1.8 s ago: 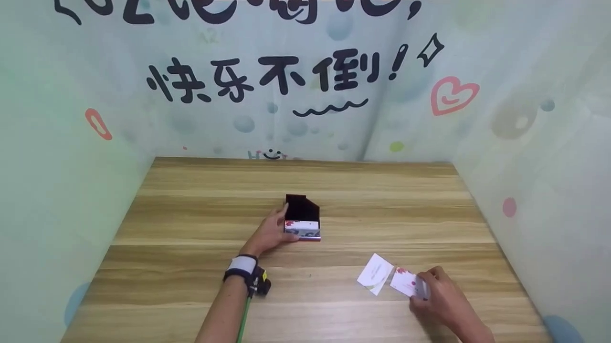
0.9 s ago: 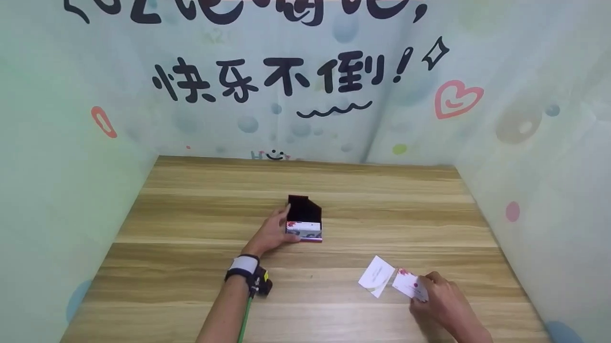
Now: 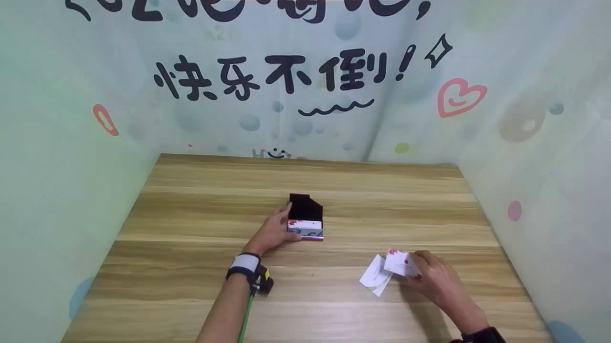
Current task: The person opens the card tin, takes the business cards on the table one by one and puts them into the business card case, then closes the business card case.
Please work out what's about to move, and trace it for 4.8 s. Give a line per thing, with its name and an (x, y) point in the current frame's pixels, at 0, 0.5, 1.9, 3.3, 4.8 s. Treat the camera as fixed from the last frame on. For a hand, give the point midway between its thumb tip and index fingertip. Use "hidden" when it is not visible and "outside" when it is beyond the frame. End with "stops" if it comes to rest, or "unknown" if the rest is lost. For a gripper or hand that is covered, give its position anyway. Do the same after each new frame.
white business card with red flowers: (402, 264) (391, 251) (345, 226) (310, 217) (303, 219)
right hand: (409, 259) (397, 247) (349, 221) (313, 211) (305, 213)

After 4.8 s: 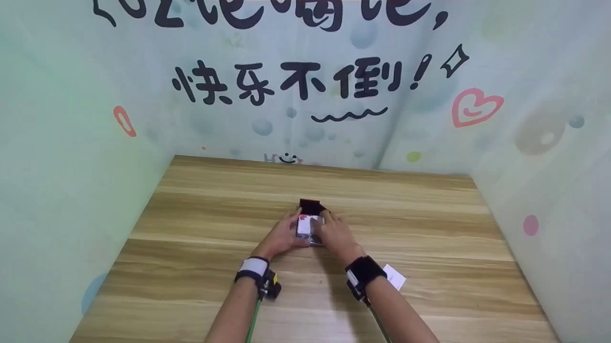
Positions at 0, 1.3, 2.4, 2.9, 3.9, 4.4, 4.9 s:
right hand: (315, 219) (310, 228) (314, 232) (315, 241) (369, 272) (387, 278) (389, 280)

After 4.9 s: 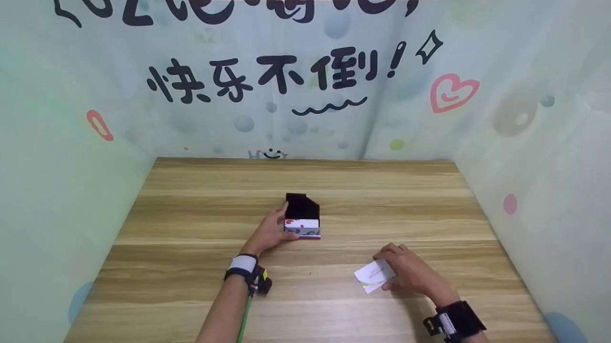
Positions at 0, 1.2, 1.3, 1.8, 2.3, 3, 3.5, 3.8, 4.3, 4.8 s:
white business card with gold curve: (374, 274) (373, 272) (373, 272) (372, 272) (371, 272) (369, 267) (363, 258) (358, 250) (345, 240) (334, 232)
right hand: (377, 267) (380, 269) (380, 269) (379, 268) (377, 268) (376, 267) (371, 256) (365, 249) (355, 239) (341, 228)

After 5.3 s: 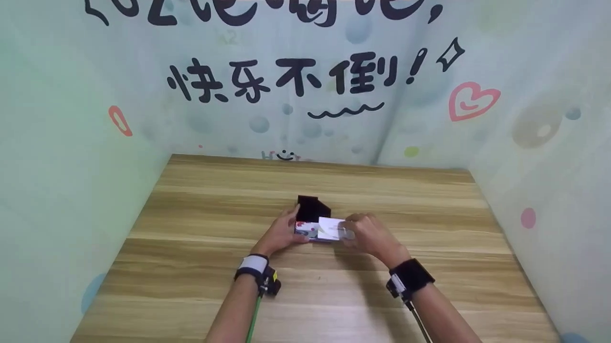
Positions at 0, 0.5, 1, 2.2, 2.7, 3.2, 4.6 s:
white business card with gold curve: (334, 229) (325, 226) (319, 223) (311, 222) (311, 223) stops
right hand: (339, 226) (330, 223) (324, 219) (316, 216) (315, 220) (315, 224) (323, 213)

